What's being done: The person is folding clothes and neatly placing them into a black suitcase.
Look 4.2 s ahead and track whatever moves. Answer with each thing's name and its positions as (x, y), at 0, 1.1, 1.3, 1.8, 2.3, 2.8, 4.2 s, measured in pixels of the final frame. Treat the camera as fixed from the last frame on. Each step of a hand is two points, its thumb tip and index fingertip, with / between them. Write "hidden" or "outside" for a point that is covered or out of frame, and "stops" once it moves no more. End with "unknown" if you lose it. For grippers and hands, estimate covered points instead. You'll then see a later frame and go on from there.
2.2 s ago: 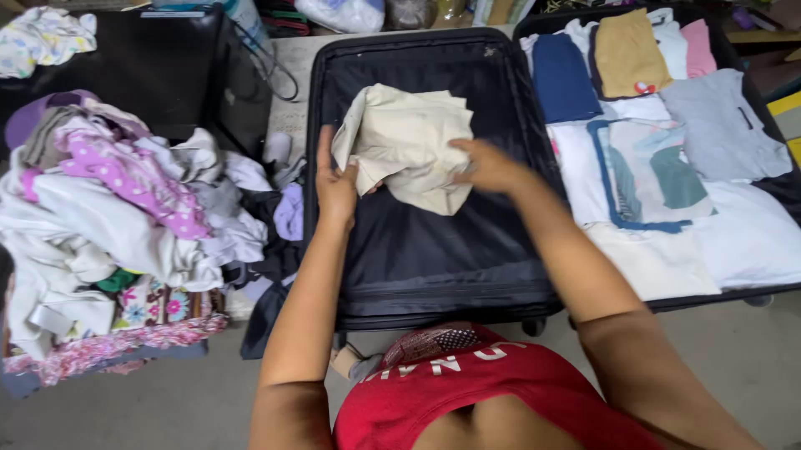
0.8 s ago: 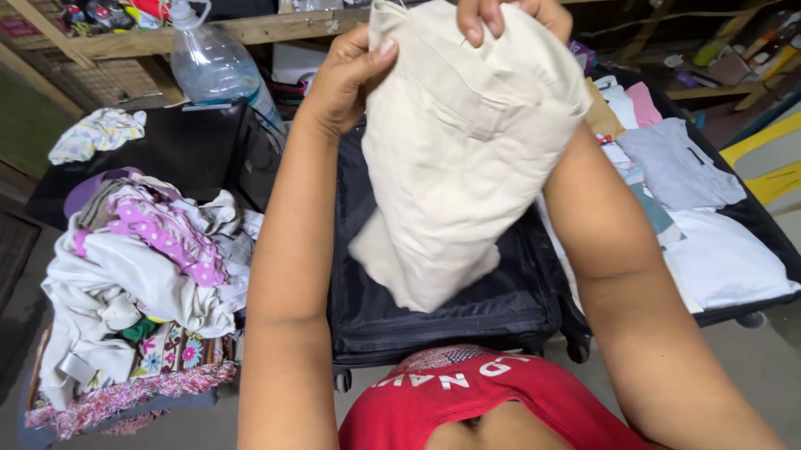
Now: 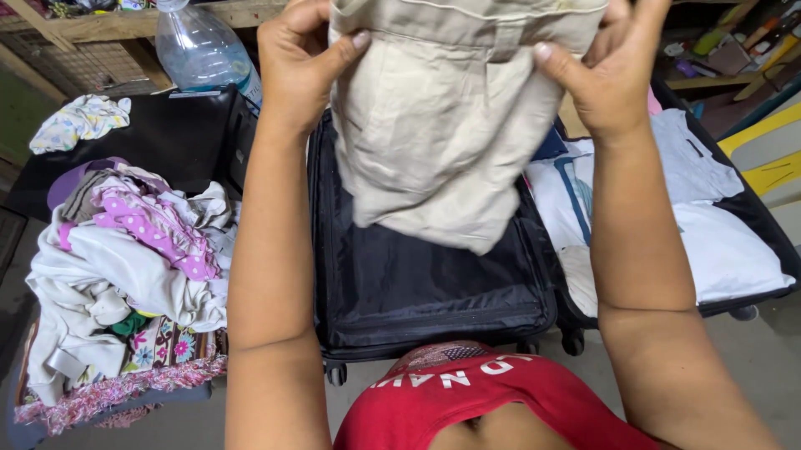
beige shorts: (444, 119) (423, 142) (409, 80) (410, 202) (411, 214) (419, 260) (435, 230)
left hand: (371, 42)/(364, 21) (338, 72)/(333, 67) unknown
right hand: (525, 49)/outside (491, 85)/(500, 53) (500, 56)/(508, 44) (455, 244)/(458, 223) (468, 277)/(456, 252) (472, 269)/(469, 257) (479, 223)/(470, 208)

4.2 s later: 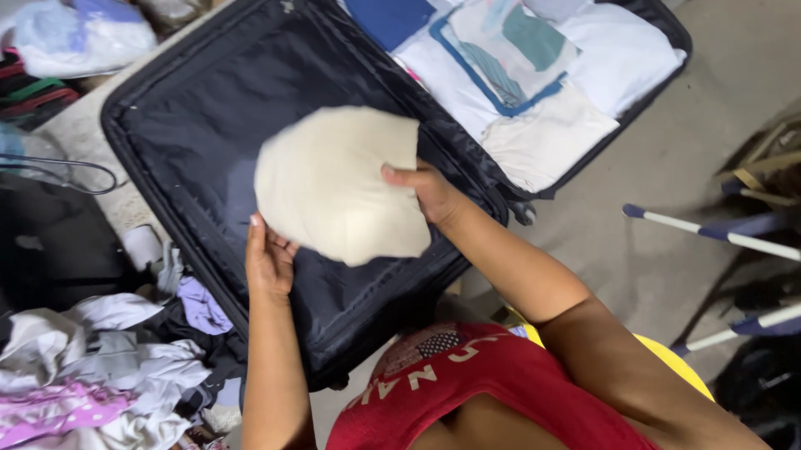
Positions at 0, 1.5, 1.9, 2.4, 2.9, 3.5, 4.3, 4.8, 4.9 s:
beige shorts: (340, 184) (486, 51) (484, 58) (486, 64) (504, 36) stops
pink polka-dot garment: (60, 413) (60, 413) (60, 413) (60, 413) (60, 413) (60, 413) outside outside outside
left hand: (261, 218)/(274, 205) (460, 1)/outside (524, 12)/outside (522, 14)/outside (455, 91)/(450, 70) (203, 345)/(179, 337) (125, 441)/outside (117, 403)/(84, 405) (126, 377)/(104, 356)
right hand: (385, 174)/(365, 155) (555, 93)/(570, 51) (504, 104)/(508, 49) (501, 104)/(505, 53) (471, 96)/(468, 55) (203, 303)/(166, 284) outside outside outside

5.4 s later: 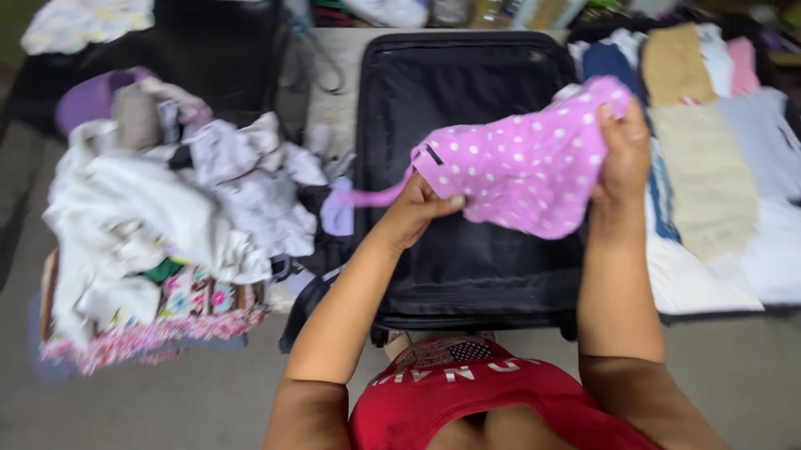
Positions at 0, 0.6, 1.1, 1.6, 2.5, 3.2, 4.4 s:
pink polka-dot garment: (526, 162) (530, 209) (536, 139) (498, 210) (489, 204) (674, 147) (665, 163)
left hand: (457, 201)/(461, 165) (556, 185)/(564, 166) (487, 125)/(492, 109) (453, 255)/(464, 238) (447, 205)/(437, 189) (643, 95)/(660, 81) (676, 138)/(644, 109)
right hand: (605, 105)/(602, 86) (571, 179)/(573, 141) (618, 96)/(632, 81) (561, 243)/(556, 231) (516, 200)/(524, 186) (685, 197)/(702, 174) (626, 206)/(627, 179)

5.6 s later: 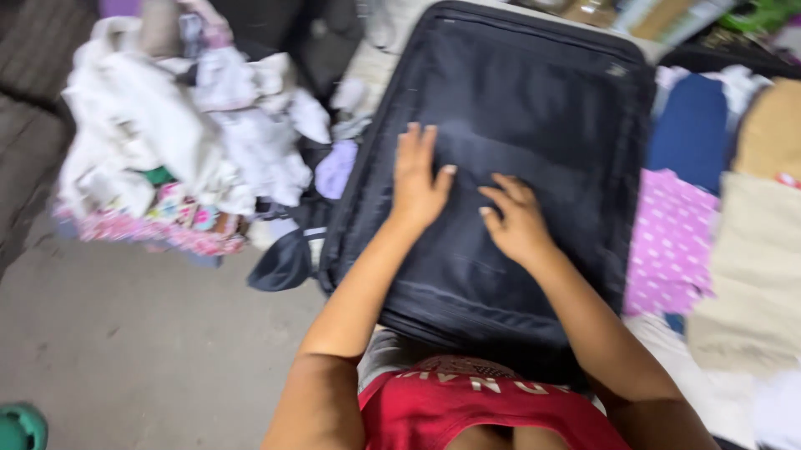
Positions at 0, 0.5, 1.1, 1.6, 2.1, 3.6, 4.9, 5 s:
pale lilac patterned garment: (257, 138) (257, 138) (288, 49) (474, 79) (372, 167) (494, 169) (503, 211) (504, 221)
left hand: (452, 170)/(431, 128) (263, 186)/(236, 154) (274, 166)/(246, 129) (316, 161)/(307, 138) (394, 180)/(392, 159) (461, 228)/(481, 193) (522, 257)/(543, 222) (504, 221)/(522, 196)
right hand: (487, 210)/(486, 188) (251, 135)/(244, 101) outside outside (418, 176)/(422, 124) (492, 217)/(496, 210) (583, 225)/(569, 213) (574, 238)/(559, 217)

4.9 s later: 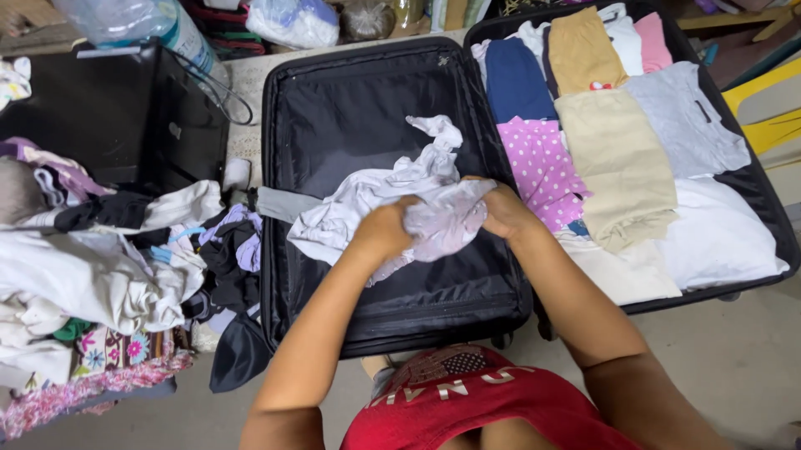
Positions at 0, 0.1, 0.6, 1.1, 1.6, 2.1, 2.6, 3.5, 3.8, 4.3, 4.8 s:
pale lilac patterned garment: (407, 210) (412, 218) (417, 220) (393, 216) (423, 191) (400, 215) (416, 237) (429, 232) (425, 243) (442, 239) (433, 238)
left hand: (424, 239)/(426, 202) (399, 217)/(404, 190) (421, 237)/(423, 202) (333, 155)/(337, 154) (349, 254)/(360, 235) (367, 205)/(368, 171) (412, 245)/(394, 157) (406, 236)/(412, 223) (388, 222)/(398, 209) (425, 240)/(408, 220) (417, 246)/(414, 215)
right hand: (465, 189)/(452, 185) (461, 203)/(443, 193) (489, 200)/(474, 187) (455, 237)/(453, 209) (550, 102)/(550, 80) (434, 201)/(419, 175) (431, 212)/(412, 194) (459, 196)/(446, 170) (445, 220)/(425, 195) (458, 214)/(442, 202) (455, 216)/(442, 196)

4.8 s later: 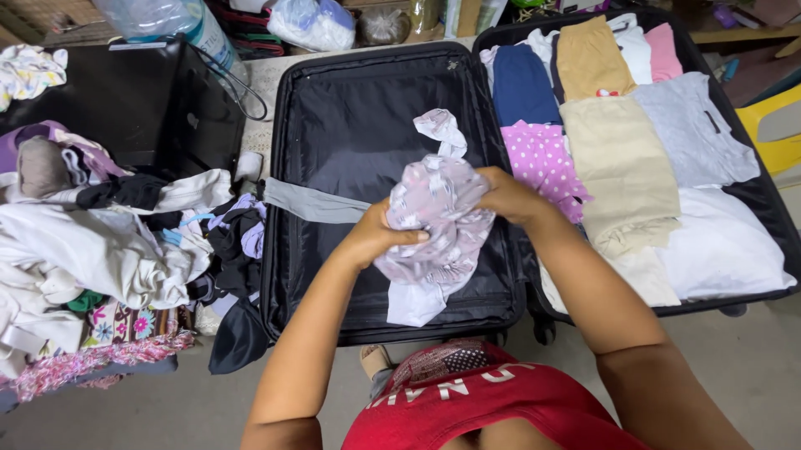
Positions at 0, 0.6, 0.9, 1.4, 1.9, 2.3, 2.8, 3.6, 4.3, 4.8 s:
pale lilac patterned garment: (436, 228) (424, 239) (424, 239) (419, 234) (419, 227) (417, 232) (420, 242) (399, 239) (406, 234) (417, 223)
left hand: (419, 233)/(417, 204) (404, 243)/(411, 223) (417, 249)/(429, 207) (387, 193)/(389, 184) (392, 214)/(377, 188) (397, 232)/(403, 202) (416, 269)/(434, 235) (396, 244)/(402, 214) (386, 235)/(404, 210) (385, 238)/(394, 214)
right hand: (458, 206)/(446, 188) (449, 210)/(439, 195) (433, 197)/(426, 189) (442, 230)/(419, 203) (435, 211)/(418, 193) (430, 205)/(432, 182) (416, 192)/(411, 182) (405, 238)/(407, 210) (453, 175)/(457, 172) (506, 160)/(497, 150)

